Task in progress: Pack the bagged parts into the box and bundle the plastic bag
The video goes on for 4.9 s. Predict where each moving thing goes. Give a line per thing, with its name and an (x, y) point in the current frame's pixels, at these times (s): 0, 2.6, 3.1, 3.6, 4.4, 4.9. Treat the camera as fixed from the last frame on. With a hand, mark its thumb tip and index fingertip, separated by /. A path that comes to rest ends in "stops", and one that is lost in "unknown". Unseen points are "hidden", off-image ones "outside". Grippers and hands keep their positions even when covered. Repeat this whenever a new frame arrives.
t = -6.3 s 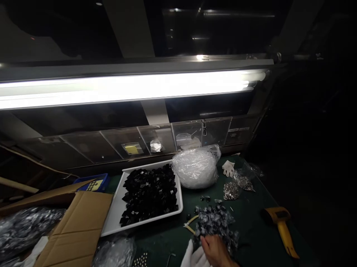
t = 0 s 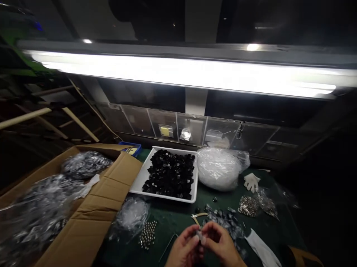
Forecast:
small bagged black part: hidden hidden (235, 209) (227, 224) (204, 231) (201, 230)
right hand: (204, 240)/(205, 235) (223, 224)/(220, 225) (233, 208)/(235, 210) (227, 227)/(228, 229) (210, 231)/(210, 233) (211, 232)/(211, 235)

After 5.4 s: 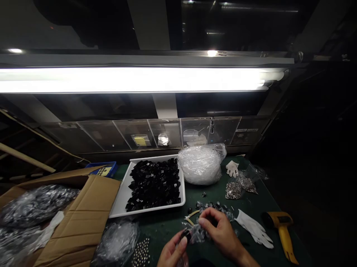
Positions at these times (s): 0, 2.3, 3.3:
small bagged black part: hidden (209, 223) (186, 245)
left hand: (186, 236)/(192, 231) (194, 231)/(198, 235) (181, 241)/(188, 240)
right hand: (200, 218)/(201, 223) (210, 228)/(210, 221) (190, 242)/(193, 249)

